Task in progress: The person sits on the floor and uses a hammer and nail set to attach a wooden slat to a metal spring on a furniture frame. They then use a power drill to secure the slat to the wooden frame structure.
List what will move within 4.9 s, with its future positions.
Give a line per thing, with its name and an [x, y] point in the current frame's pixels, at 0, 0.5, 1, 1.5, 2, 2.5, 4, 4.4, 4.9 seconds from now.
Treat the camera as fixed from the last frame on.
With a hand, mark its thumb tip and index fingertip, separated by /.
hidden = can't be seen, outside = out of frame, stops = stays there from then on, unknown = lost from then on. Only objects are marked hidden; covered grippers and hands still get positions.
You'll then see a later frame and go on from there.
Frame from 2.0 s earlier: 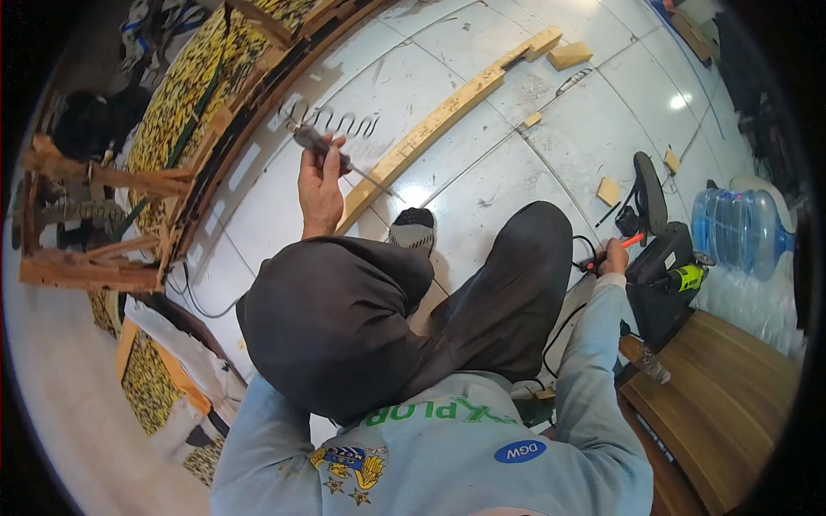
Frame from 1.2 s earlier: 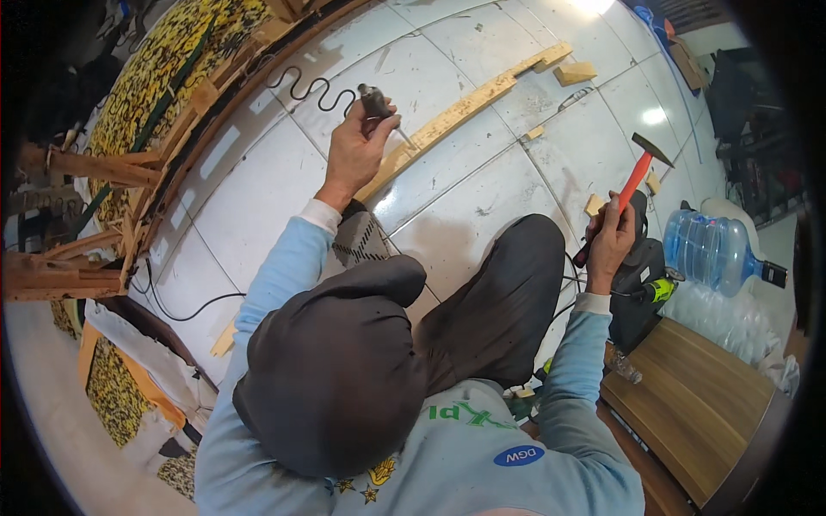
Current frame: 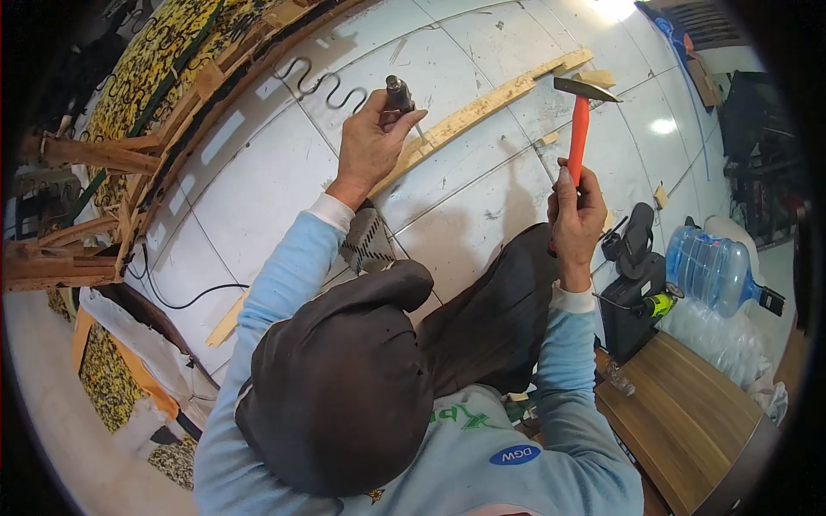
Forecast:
hammer with orange handle: [578, 139] [583, 150] [588, 169] [588, 167] [582, 165] [569, 157] [494, 118] [500, 120] [632, 94]
dark-handled screwdriver-like chisel: [404, 103] [391, 99] [377, 102] [377, 100] [380, 101] [379, 102] [432, 109] [431, 116] [426, 109]
left hand: [420, 115]/[406, 104] [408, 107]/[392, 102] [391, 100]/[375, 95] [392, 101]/[375, 94] [392, 101]/[377, 102] [394, 103]/[378, 96] [442, 127]/[431, 116] [442, 130]/[428, 118] [435, 122]/[419, 111]
right hand: [564, 171]/[558, 162] [569, 179]/[562, 170] [575, 193]/[568, 186] [576, 192]/[569, 185] [570, 190]/[563, 184] [556, 186]/[551, 179] [530, 160]/[537, 152] [528, 158]/[542, 154] [568, 148]/[571, 144]

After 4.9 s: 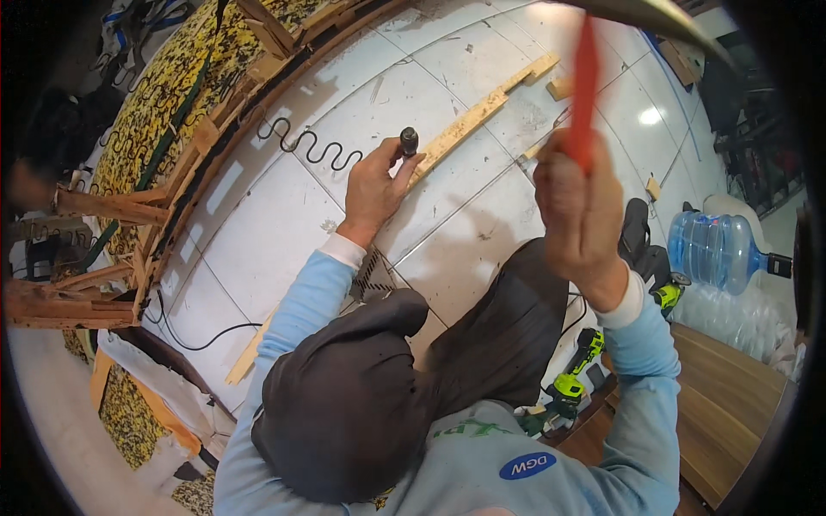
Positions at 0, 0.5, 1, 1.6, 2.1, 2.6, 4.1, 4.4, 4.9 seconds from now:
hammer with orange handle: [583, 97] [467, 162] [593, 187] [496, 209] [458, 80] [346, 68] [596, 162] [598, 205] [583, 189]
dark-handled screwdriver-like chisel: [409, 144] [413, 151] [450, 233] [449, 229] [434, 142] [378, 125] [533, 183] [547, 200] [561, 199]
long notched wooden slat: [432, 151] [432, 151] [432, 151] [428, 172] [413, 178] [406, 178] [394, 161] [412, 144] [426, 135]
left hand: [419, 156]/[404, 147] [424, 161]/[411, 154] [447, 234]/[451, 225] [402, 209]/[384, 183] [396, 212]/[382, 199] [392, 205]/[375, 196] [371, 220]/[347, 189] [372, 203]/[355, 183] [372, 234]/[350, 194]
right hand: [529, 163]/[533, 158] [494, 194]/[511, 190] [571, 224]/[561, 231] [460, 252]/[478, 242] [432, 130]/[453, 121] [344, 99]/[364, 91] [556, 161]/[569, 173] [562, 190]/[572, 207] [555, 190]/[568, 190]

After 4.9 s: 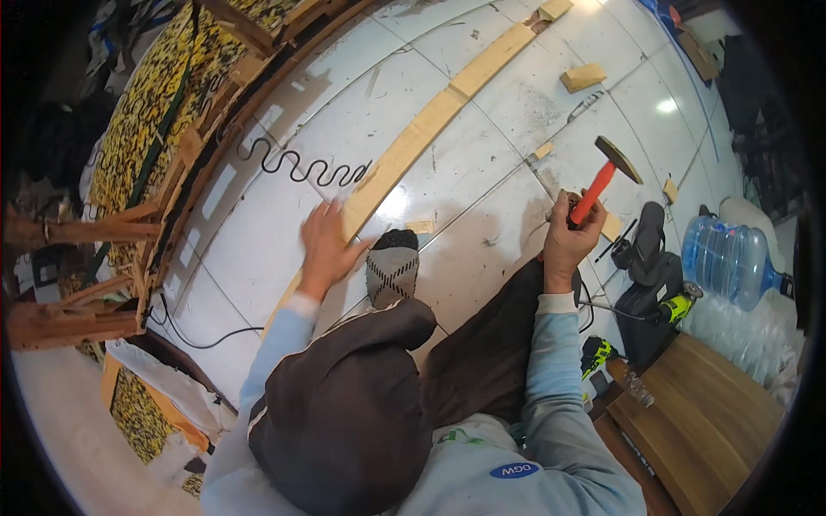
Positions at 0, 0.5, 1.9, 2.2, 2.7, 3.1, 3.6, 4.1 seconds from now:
hammer with orange handle: [592, 193] [585, 183] [458, 114] [431, 123] [420, 122] [419, 121] [420, 117] [408, 119]
dark-handled screwdriver-like chisel: [568, 204] [551, 195] [407, 170] [396, 173] [388, 175] [389, 174] [388, 171] [404, 153]
long notched wooden slat: [412, 142] [403, 155] [383, 185] [371, 196] [363, 201] [385, 168] stops
left hand: [365, 240]/[340, 199] [348, 263]/[330, 241] [348, 258]/[348, 234] [340, 266]/[348, 236] [344, 255]/[350, 236] [345, 242]/[344, 221] [356, 233]/[354, 213] [406, 176]/[407, 146]
right hand: [561, 194]/[576, 193] [552, 189]/[557, 188] [422, 151]/[419, 140] [396, 158]/[396, 147] [389, 158]/[388, 146] [386, 156]/[390, 145] [384, 152]/[390, 142] [384, 159]/[393, 140]

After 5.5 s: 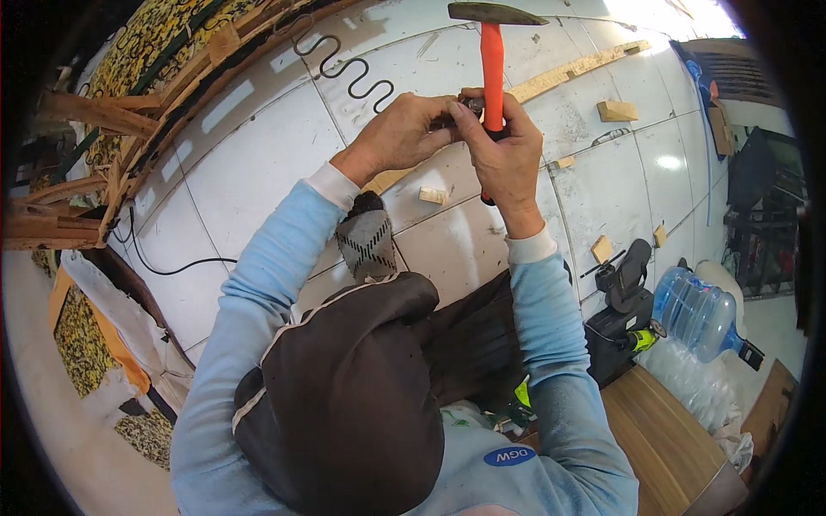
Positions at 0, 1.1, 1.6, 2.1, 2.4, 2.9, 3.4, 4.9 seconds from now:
hammer with orange handle: [493, 77] [547, 154] [573, 146] [591, 175] [610, 204] [602, 197] [593, 170] [600, 217]
dark-handled screwdriver-like chisel: [470, 108] [460, 122] [440, 125] [483, 80] [397, 112] [416, 109] [452, 121] [391, 122]
left hand: [462, 135]/[467, 117] [461, 144]/[466, 130] [448, 147]/[448, 134] [486, 101]/[472, 90] [419, 131]/[422, 113] [431, 125]/[436, 110] [457, 139]/[458, 122] [422, 129]/[424, 115]
right hand: [455, 108]/[466, 95] [568, 215]/[576, 207] [568, 191]/[571, 193] [579, 206]/[561, 215] [594, 228]/[577, 234] [586, 223]/[569, 230] [592, 197]/[597, 187] [579, 237]/[571, 244]

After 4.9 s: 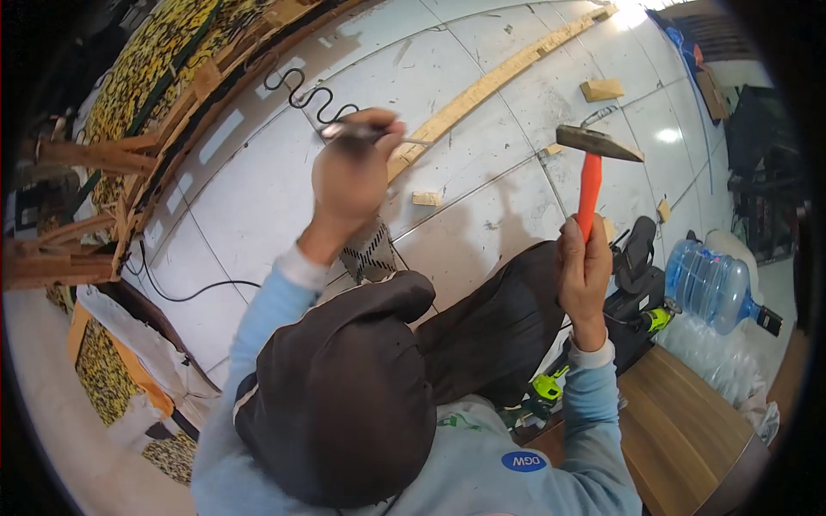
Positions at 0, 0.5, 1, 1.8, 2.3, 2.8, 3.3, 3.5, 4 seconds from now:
hammer with orange handle: [589, 197] [589, 188] [583, 184] [485, 138] [680, 126] [538, 141] [558, 204] [564, 198] [553, 196]
dark-handled screwdriver-like chisel: [368, 134] [377, 131] [378, 127] [405, 136] [394, 136] [381, 108] [421, 138] [398, 121] [403, 119]
left hand: [398, 136]/[398, 122] [401, 136]/[399, 124] [402, 136]/[401, 122] [420, 144]/[418, 132] [415, 145]/[415, 131] [398, 111]/[397, 108] [429, 134]/[429, 127] [418, 127]/[418, 121] [415, 135]/[417, 126]
right hand: [568, 221]/[563, 229] [570, 215]/[561, 225] [562, 213]/[553, 223] [509, 176]/[529, 170] [580, 158]/[579, 155] [532, 177]/[539, 188] [547, 226]/[542, 242] [552, 225]/[545, 242] [543, 220]/[539, 236]

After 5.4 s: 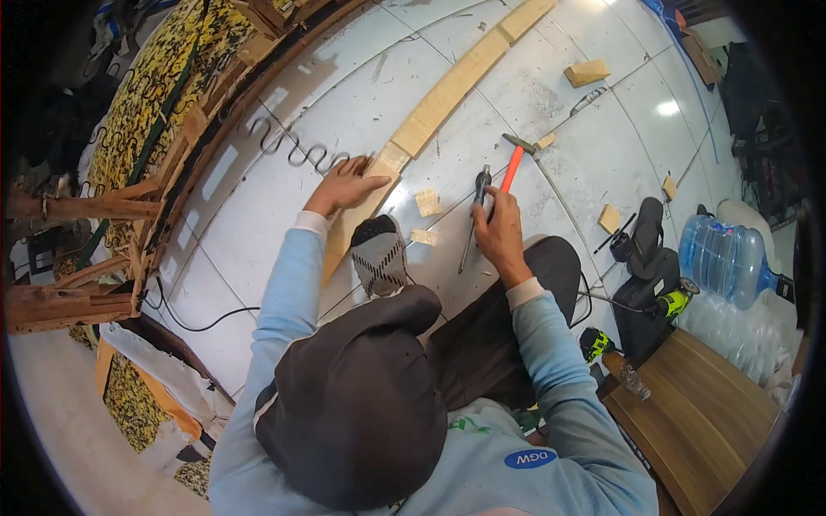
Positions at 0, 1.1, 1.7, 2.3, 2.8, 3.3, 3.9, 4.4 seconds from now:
hammer with orange handle: [510, 173] [525, 148] [525, 148] hidden hidden hidden hidden hidden
dark-handled screwdriver-like chisel: [478, 204] [491, 150] [491, 150] hidden hidden hidden hidden hidden
long notched wooden slat: [413, 135] [410, 88] outside hidden hidden hidden hidden hidden
left hand: [385, 185]/[370, 157] [306, 196]/[346, 237] [114, 500]/[79, 447] unknown
right hand: [474, 211]/[487, 187] [453, 120]/[477, 118] [145, 123]/[193, 182] unknown

